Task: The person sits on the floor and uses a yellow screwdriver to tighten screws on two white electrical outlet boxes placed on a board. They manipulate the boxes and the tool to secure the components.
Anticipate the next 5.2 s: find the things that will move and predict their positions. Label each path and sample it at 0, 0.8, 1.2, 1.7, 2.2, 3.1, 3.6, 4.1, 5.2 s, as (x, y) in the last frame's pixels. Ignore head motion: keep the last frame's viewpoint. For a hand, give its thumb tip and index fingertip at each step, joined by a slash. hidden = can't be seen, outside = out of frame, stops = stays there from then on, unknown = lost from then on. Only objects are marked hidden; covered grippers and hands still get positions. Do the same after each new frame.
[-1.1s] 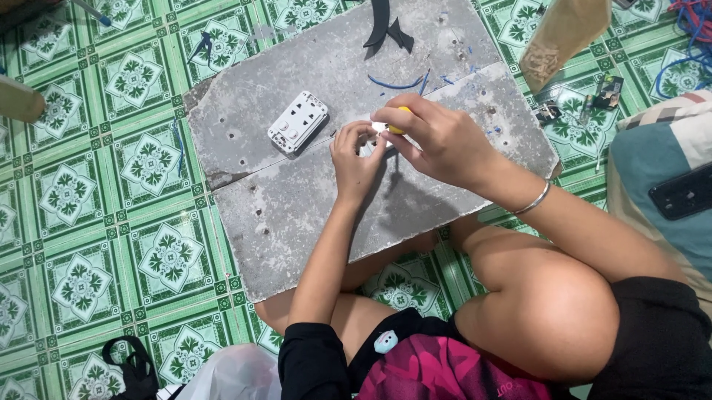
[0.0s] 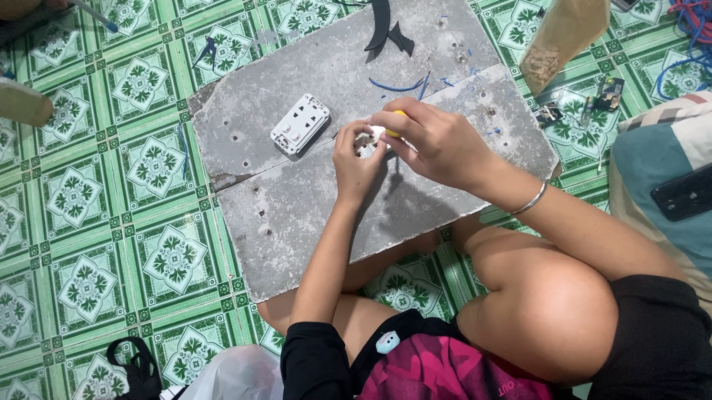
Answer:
left hand: (385, 139)/(376, 135) (384, 142)/(376, 135) (385, 142)/(379, 136) (389, 143)/(382, 134) (388, 139)/(382, 137) (305, 124)/(299, 116) (340, 142)/(334, 117) (270, 131)/(265, 127) (282, 140)/(280, 143)

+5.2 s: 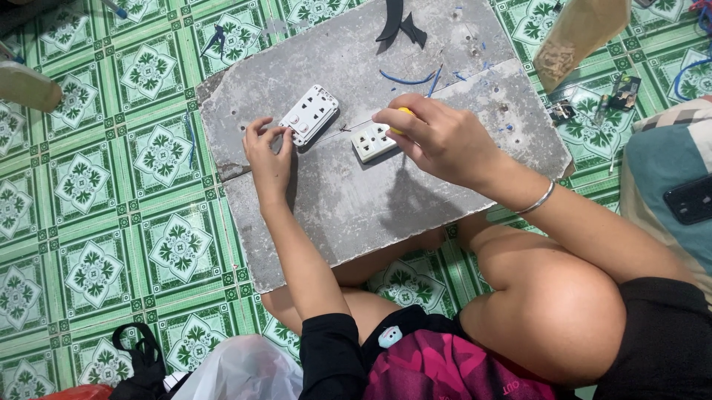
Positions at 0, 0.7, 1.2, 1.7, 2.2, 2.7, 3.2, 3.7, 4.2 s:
yellow screwdriver: (400, 121) (399, 121) (398, 122) (399, 121) (399, 120) (398, 121) (397, 121) (422, 97) (425, 108)
off-white outlet box: (377, 141) (377, 141) (377, 141) (377, 141) (377, 141) (377, 141) (377, 141) (394, 132) (390, 129)
left hand: (290, 130)/(288, 134) (297, 126)/(295, 128) (296, 125)/(294, 127) (293, 127)/(295, 129) (301, 128)/(296, 128) (296, 123)/(291, 123) (300, 122)/(293, 118) (405, 159)/(381, 120) (401, 146)/(380, 115)
right hand: (392, 132)/(380, 117) (392, 131)/(377, 115) (391, 131)/(376, 114) (393, 132)/(377, 114) (393, 132)/(378, 113) (391, 131)/(374, 112) (391, 131)/(374, 112) (413, 113)/(409, 76) (414, 123)/(415, 81)

